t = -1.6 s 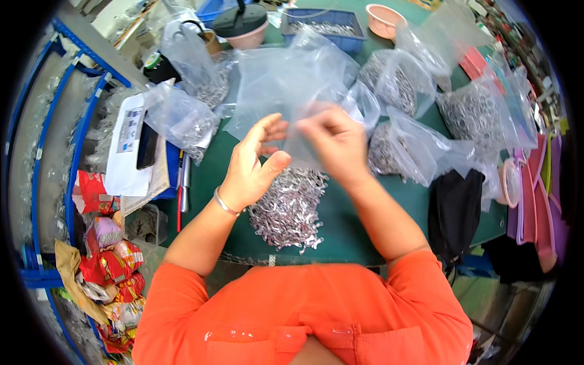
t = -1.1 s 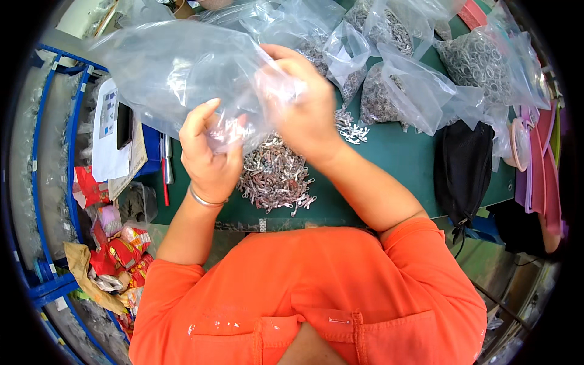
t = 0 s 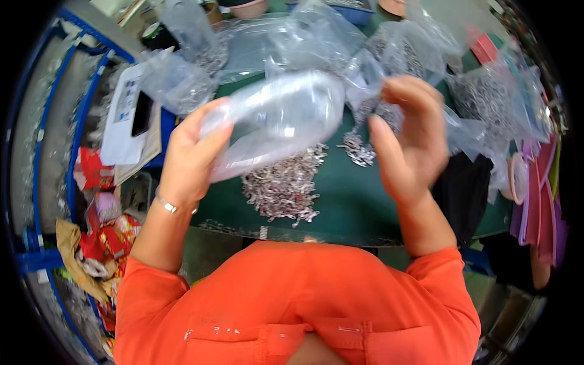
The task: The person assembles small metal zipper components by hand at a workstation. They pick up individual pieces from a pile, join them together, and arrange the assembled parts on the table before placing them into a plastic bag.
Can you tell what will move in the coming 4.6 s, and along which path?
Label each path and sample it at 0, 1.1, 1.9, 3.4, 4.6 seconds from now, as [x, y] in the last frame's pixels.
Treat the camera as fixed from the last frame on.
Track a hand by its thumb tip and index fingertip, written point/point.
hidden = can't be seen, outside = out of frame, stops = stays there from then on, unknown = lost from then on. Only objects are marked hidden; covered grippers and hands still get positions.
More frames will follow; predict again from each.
clear plastic bag: [274, 123] [370, 224] [364, 217] [332, 149] [332, 149]
small bunch of silver zipper pulls: [359, 149] [349, 163] hidden hidden [321, 156]
small bunch of gray zipper pulls: hidden [262, 104] [262, 104] [261, 103] [234, 96]
left hand: [229, 136]/[237, 114] [341, 241]/[346, 242] [339, 235]/[343, 235] [269, 114]/[265, 89] [230, 76]/[236, 81]
right hand: [362, 132]/[363, 106] [343, 164]/[347, 155] [350, 220]/[352, 221] [270, 122]/[269, 105] outside

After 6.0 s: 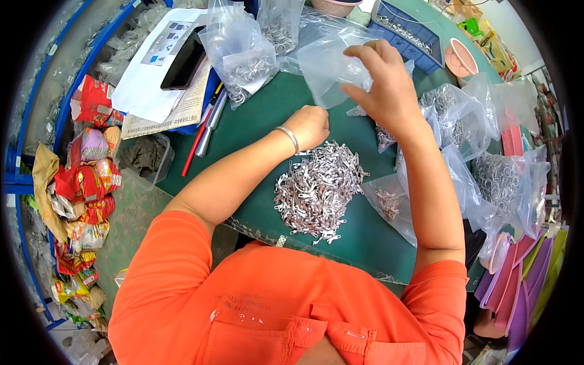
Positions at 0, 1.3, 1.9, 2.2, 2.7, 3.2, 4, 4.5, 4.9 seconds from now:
clear plastic bag: [333, 66] [316, 66] [346, 66] [330, 88] [329, 60] hidden hidden hidden hidden
small bunch of gray zipper pulls: hidden [309, 69] [312, 62] [313, 59] [315, 55] hidden hidden hidden hidden
large pile of silver zipper pulls: [318, 190] [318, 190] [318, 190] [318, 190] [318, 190] [323, 181] [313, 143] stops
left hand: [326, 132]/[321, 130] [309, 41]/[310, 55] [326, 47]/[322, 48] [307, 54]/[316, 56] [313, 57]/[301, 39] [301, 232]/[326, 180] [301, 195]/[315, 183] [309, 187]/[314, 181] [313, 191]/[319, 186]
right hand: [350, 79]/[351, 59] [323, 49]/[323, 49] [378, 60]/[366, 58] [367, 79]/[360, 69] [374, 107]/[371, 91] [308, 227]/[330, 169] [338, 194]/[330, 177] [350, 221]/[339, 207] [343, 204]/[345, 196]

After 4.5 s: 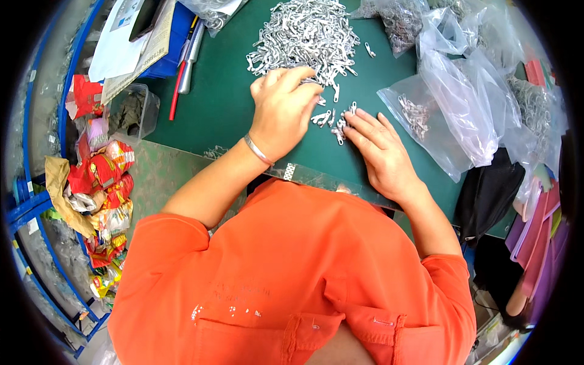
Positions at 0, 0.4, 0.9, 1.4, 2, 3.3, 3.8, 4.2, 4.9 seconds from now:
silver zipper pull: hidden [353, 113] [370, 123] stops
silver zipper pull: hidden hidden hidden hidden [335, 99] hidden [370, 133] stops
silver zipper pull: hidden hidden hidden hidden hidden [336, 122] [378, 149] [369, 142] [369, 142]
left hand: [315, 104]/[319, 95] [321, 109]/[326, 101] [344, 119]/[342, 112] [330, 116]/[335, 109] [322, 116]/[323, 109] [318, 125]/[319, 120] [334, 123]/[336, 116] [335, 127]/[335, 121] [330, 136]/[331, 128]
right hand: [371, 142]/[355, 125] [360, 121]/[361, 112] [380, 130]/[380, 121] [394, 130]/[391, 122] [348, 104]/[339, 96] [348, 115]/[341, 107] [385, 151]/[386, 143] [400, 141]/[400, 136] [357, 134]/[347, 119]

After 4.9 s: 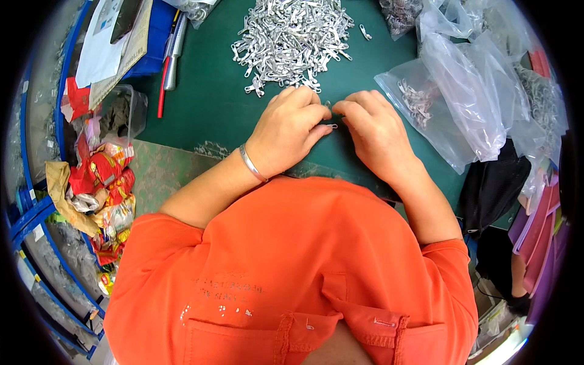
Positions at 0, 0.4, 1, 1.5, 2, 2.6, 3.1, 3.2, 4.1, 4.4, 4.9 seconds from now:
silver zipper pull: [328, 106] [372, 143] [364, 136] stops
silver zipper pull: [331, 127] [331, 127] [348, 144] [362, 143] [373, 142] stops
silver zipper pull: hidden hidden hidden [327, 120] [335, 115] [359, 127] [362, 115] [364, 108] hidden hidden hidden
left hand: [324, 125]/[325, 117] [322, 131]/[326, 125] [340, 141]/[341, 135] [317, 115]/[322, 108] [323, 114]/[327, 109] [348, 118]/[348, 113] [327, 93]/[334, 91] [311, 81]/[318, 75] [309, 111]/[311, 98] [307, 113]/[310, 101] [299, 111]/[304, 99]
right hand: [354, 122]/[342, 107] [381, 146]/[383, 142] [374, 144]/[373, 137] [348, 147]/[337, 140] [387, 144]/[387, 139] [367, 139]/[372, 129] [371, 121]/[372, 114] [376, 113]/[377, 107] [335, 113]/[336, 106] [353, 107]/[352, 98] [351, 109]/[346, 98]

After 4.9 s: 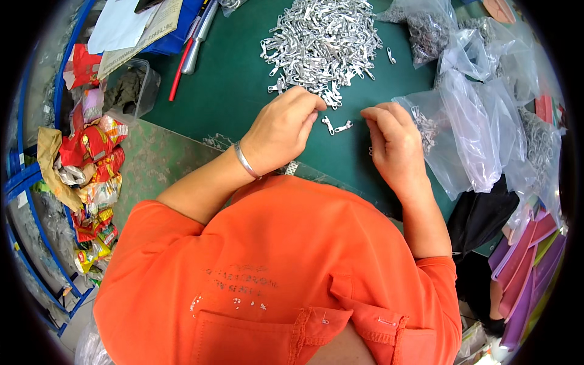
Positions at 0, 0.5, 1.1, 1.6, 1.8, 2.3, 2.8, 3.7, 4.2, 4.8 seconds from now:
left hand: [316, 118]/[323, 108] [325, 124]/[335, 117] [322, 108]/[331, 100] [325, 119]/[328, 115] [324, 122]/[328, 119] [323, 117]/[328, 108] [315, 111]/[320, 104] [328, 122]/[329, 117] [329, 119]/[331, 115] [335, 117]/[339, 110]
right hand: [365, 126]/[363, 115] [412, 112]/[412, 105] [350, 133]/[340, 120] [402, 118]/[402, 114] [390, 117]/[387, 110] [346, 133]/[342, 125] [345, 140]/[338, 133] [378, 112]/[376, 105] [399, 116]/[398, 112] [368, 131]/[371, 125]

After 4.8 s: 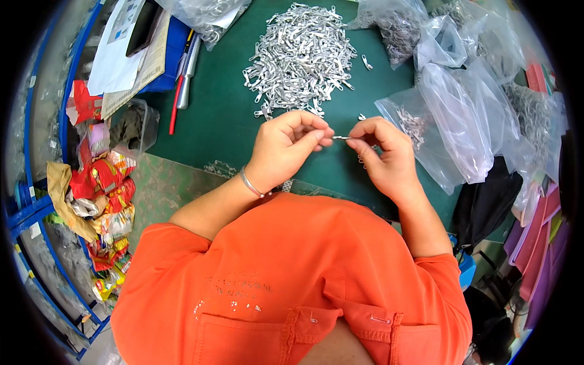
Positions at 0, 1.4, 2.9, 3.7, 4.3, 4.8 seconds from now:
left hand: [320, 131]/[323, 124] [321, 130]/[322, 125] [317, 134]/[316, 120] [308, 124]/[309, 117] [313, 122]/[317, 115] [310, 119]/[312, 114]
right hand: [354, 139]/[355, 134] [385, 130]/[382, 126] [348, 116]/[345, 111] [341, 92]/[321, 74] [353, 105]/[345, 100] [355, 104]/[354, 97]

